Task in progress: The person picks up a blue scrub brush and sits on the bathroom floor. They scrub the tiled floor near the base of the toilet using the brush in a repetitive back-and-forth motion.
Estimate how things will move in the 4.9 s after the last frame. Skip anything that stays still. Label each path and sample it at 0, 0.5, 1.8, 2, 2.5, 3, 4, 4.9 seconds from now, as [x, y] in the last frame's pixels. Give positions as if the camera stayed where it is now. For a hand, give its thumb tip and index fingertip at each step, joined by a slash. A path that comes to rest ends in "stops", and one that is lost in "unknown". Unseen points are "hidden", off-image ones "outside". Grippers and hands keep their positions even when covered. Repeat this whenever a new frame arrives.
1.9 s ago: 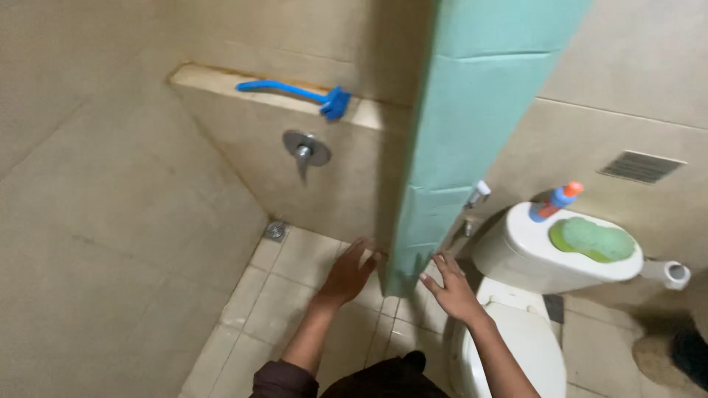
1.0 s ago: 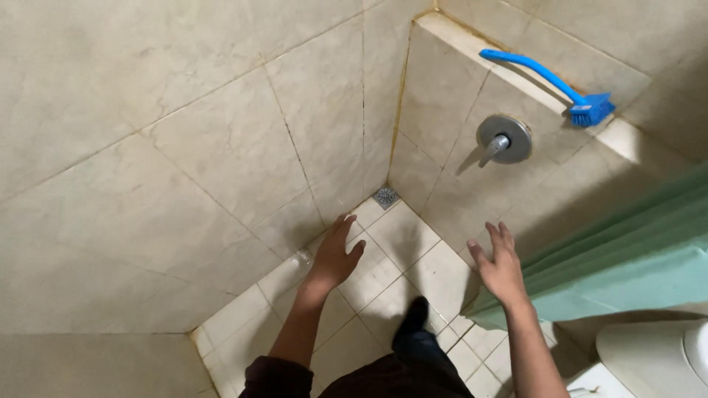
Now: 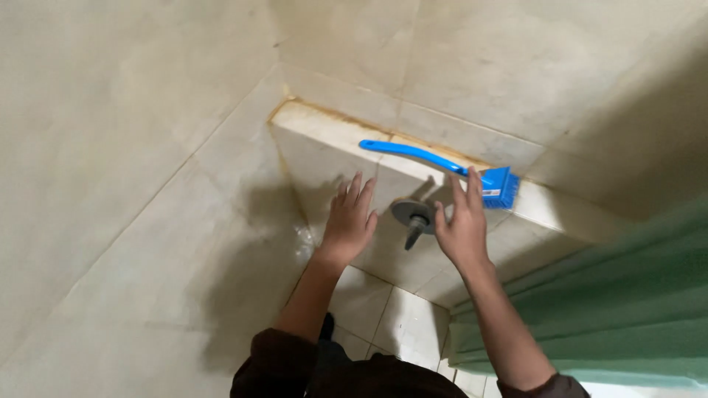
blue long-handled scrub brush: [441, 161] [427, 204] [561, 243] [628, 295] outside outside outside outside
left hand: [375, 215]/[371, 181] [381, 214]/[377, 183] [460, 229]/[481, 208] [503, 253]/[530, 233] outside outside outside outside
right hand: [439, 205]/[453, 174] [439, 213]/[442, 186] [575, 253]/[569, 230] [639, 299]/[640, 280] outside outside outside outside

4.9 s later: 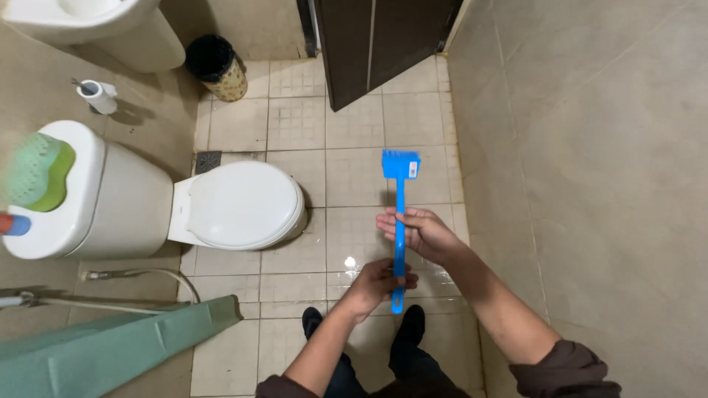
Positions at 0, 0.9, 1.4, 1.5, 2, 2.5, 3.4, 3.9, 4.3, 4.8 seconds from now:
blue long-handled scrub brush: [400, 221] [390, 198] [389, 201] [387, 205] [383, 214] [384, 206] [381, 194] [380, 221] [373, 188] [384, 224]
left hand: [401, 280]/[409, 269] [394, 218]/[400, 217] [396, 221]/[402, 226] [393, 226]/[399, 232] [390, 239]/[394, 244] [393, 227]/[397, 235] [390, 215]/[395, 220] [393, 243]/[397, 251] [379, 204]/[384, 212] [397, 246]/[402, 254]
right hand: [401, 213]/[387, 210] [390, 189]/[383, 196] [387, 192]/[383, 198] [385, 196]/[380, 202] [380, 203]/[376, 210] [380, 195]/[376, 201] [378, 183]/[375, 190] [376, 212]/[375, 219] [370, 180]/[368, 185] [379, 213]/[378, 221]

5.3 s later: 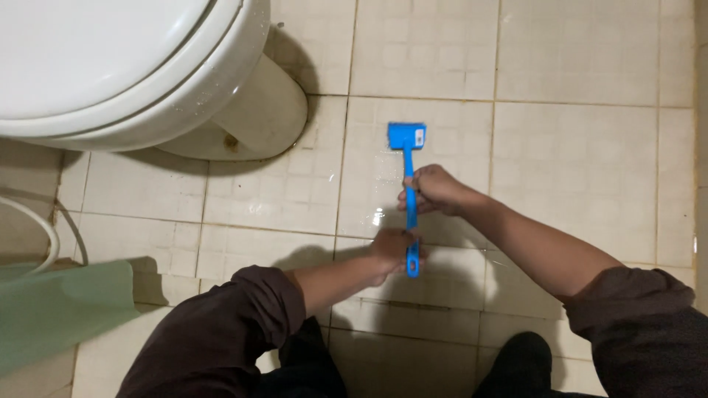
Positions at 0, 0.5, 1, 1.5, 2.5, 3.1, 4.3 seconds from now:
blue long-handled scrub brush: [410, 191] [493, 191] [457, 173] [391, 172] [392, 173] [421, 175] [425, 175]
left hand: [422, 243]/[422, 245] [488, 231]/[488, 246] [459, 210]/[460, 224] [399, 203]/[406, 216] [400, 203]/[407, 218] [427, 205]/[432, 224] [430, 205]/[434, 226]
right hand: [407, 179]/[404, 189] [499, 173]/[488, 180] [458, 155]/[449, 161] [385, 155]/[381, 162] [389, 155]/[385, 163] [419, 155]/[413, 163] [426, 155]/[417, 159]

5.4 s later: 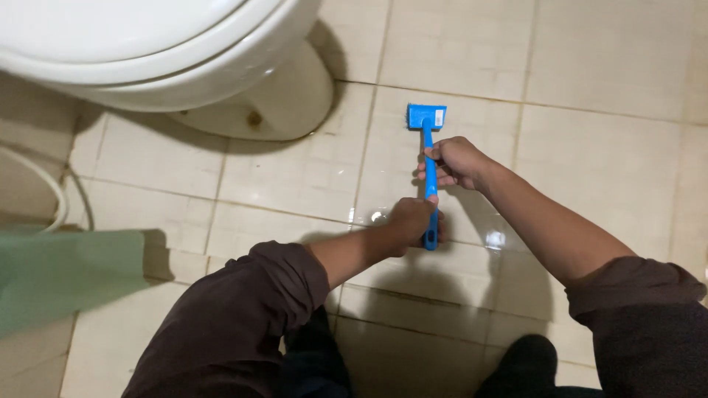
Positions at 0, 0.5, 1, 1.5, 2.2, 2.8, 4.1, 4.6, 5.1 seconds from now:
blue long-handled scrub brush: [430, 170] [498, 183] [491, 182] [427, 170] [407, 196] [409, 198] [497, 175] [471, 170] [387, 163]
left hand: [435, 195]/[440, 217] [497, 214]/[495, 237] [491, 211]/[490, 234] [432, 197]/[437, 219] [417, 222]/[421, 242] [414, 227]/[422, 247] [494, 206]/[494, 228] [467, 198]/[468, 220] [393, 191]/[399, 209]
right hand: [427, 147]/[422, 154] [499, 162]/[489, 166] [494, 161]/[484, 164] [425, 149]/[418, 154] [404, 175]/[397, 181] [405, 179]/[397, 184] [504, 155]/[492, 157] [476, 149]/[464, 152] [385, 143]/[378, 147]

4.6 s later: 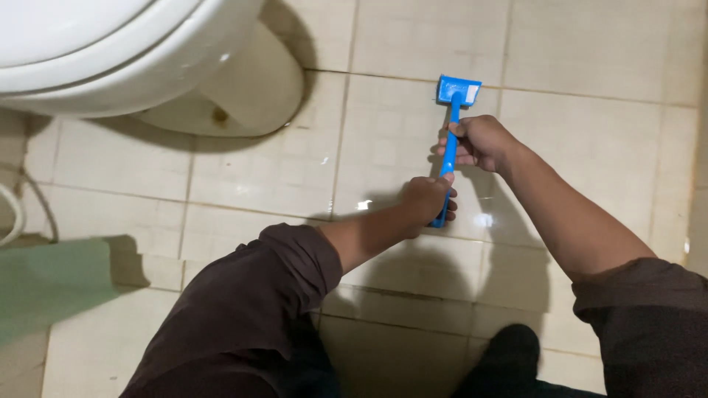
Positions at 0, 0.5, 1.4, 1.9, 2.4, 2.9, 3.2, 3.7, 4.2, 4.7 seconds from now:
blue long-handled scrub brush: [451, 146] [367, 144] [440, 148] [485, 164] [457, 207] [473, 170] [463, 164] [396, 165] [384, 197] [373, 201]
left hand: [450, 174]/[452, 197] [375, 172]/[382, 190] [438, 179]/[440, 199] [479, 197]/[478, 218] [450, 245]/[450, 266] [466, 202]/[463, 223] [459, 196]/[456, 217] [402, 198]/[406, 216] [395, 231]/[402, 246] [386, 231]/[393, 250]
right hand: [455, 124]/[444, 129] [363, 124]/[357, 129] [442, 128]/[433, 134] [492, 143]/[480, 146] [458, 191]/[449, 197] [479, 150]/[468, 155] [467, 145]/[457, 152] [394, 147]/[387, 154] [378, 176]/[373, 183] [363, 185]/[359, 192]

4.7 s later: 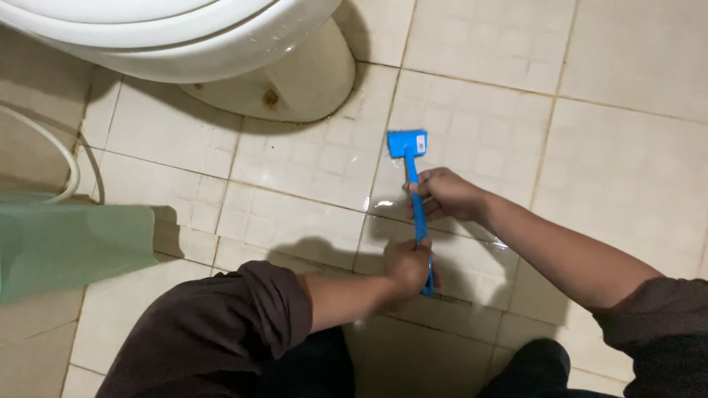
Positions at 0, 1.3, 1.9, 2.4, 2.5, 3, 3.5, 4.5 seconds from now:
blue long-handled scrub brush: [418, 205] [549, 215] [546, 213] [452, 192] [438, 189] [433, 207] [444, 194] [511, 193]
left hand: [428, 236]/[433, 256] [537, 252]/[533, 272] [533, 251]/[526, 273] [455, 226]/[457, 244] [443, 223]/[445, 241] [441, 238]/[446, 259] [449, 227]/[452, 248] [507, 232]/[504, 254]
right hand: [411, 187]/[405, 193] [558, 194]/[545, 199] [556, 192]/[542, 197] [452, 170]/[443, 176] [437, 168]/[430, 174] [429, 183]/[423, 189] [441, 170]/[432, 178] [516, 173]/[503, 179]

